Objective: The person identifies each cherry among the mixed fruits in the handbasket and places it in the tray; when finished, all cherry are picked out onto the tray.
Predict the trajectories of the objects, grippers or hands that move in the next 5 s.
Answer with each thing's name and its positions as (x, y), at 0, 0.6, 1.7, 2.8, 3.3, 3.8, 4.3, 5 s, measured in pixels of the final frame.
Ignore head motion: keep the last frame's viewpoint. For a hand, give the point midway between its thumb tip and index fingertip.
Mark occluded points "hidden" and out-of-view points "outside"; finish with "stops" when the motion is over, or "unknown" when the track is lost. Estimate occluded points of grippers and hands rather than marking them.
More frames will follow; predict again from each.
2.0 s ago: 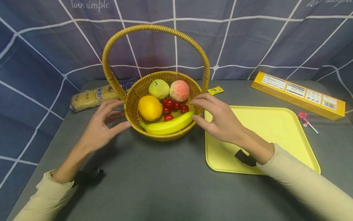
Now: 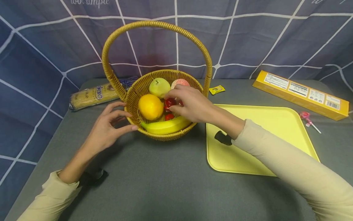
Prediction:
dark red cherry: (170, 103) (204, 118) (232, 119) hidden hidden hidden hidden (233, 120)
dark red cherry: (187, 108) (187, 108) (187, 108) (187, 108) (184, 107) (182, 107) (179, 108) (177, 109)
right hand: (165, 104) (201, 122) (230, 121) (194, 112) (177, 106) (177, 110) (175, 112) (173, 111)

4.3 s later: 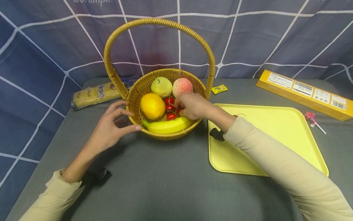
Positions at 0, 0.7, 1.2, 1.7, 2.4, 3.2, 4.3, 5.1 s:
dark red cherry: (181, 107) (179, 108) (179, 106) (197, 112) (253, 116) (256, 123) hidden (256, 121)
right hand: (177, 111) (175, 110) (175, 106) (193, 114) (252, 117) (254, 125) (220, 123) (168, 118)

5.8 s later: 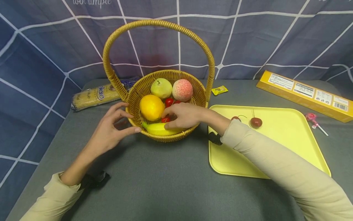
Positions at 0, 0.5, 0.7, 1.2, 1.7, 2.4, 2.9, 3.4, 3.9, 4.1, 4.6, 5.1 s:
bright red cherry: (166, 120) (168, 120) (167, 118) (167, 114) (172, 110) (218, 114) (263, 113) (271, 123) stops
right hand: (162, 123) (161, 126) (162, 124) (162, 116) (169, 112) (217, 117) (262, 114) (272, 124) (272, 121) (264, 121) (215, 117) (177, 108)

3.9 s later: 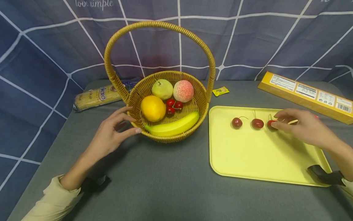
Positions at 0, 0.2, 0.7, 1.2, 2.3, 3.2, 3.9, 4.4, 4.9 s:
red cherry: (178, 106) (178, 106) (178, 106) (178, 106) (177, 108) (176, 106) (197, 111) (227, 116) (240, 128)
right hand: (274, 122) (265, 122) (216, 118) (177, 109) (171, 114) (171, 108) (192, 113) (223, 119) (237, 131)

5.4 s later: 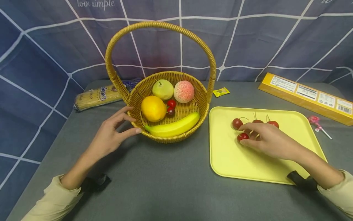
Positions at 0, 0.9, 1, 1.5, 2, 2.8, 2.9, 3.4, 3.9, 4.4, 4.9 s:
dark red cherry: (171, 112) (171, 112) (171, 112) (171, 112) (171, 112) (170, 111) (170, 111) (171, 112) (180, 114) (190, 114) (197, 115)
right hand: (240, 139) (231, 130) (226, 129) (192, 118) (171, 112) (167, 114) (167, 114) (169, 115) (176, 115) (186, 116) (194, 116)

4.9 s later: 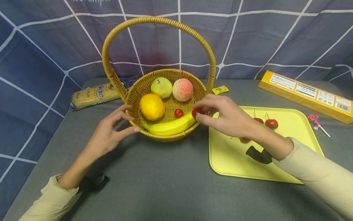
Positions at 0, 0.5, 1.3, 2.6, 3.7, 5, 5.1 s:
dark red cherry: (197, 114) (207, 118) (235, 127) (257, 140) hidden hidden hidden
right hand: (194, 114) (205, 121) (235, 132) (252, 134) (181, 109) (174, 112) (172, 111)

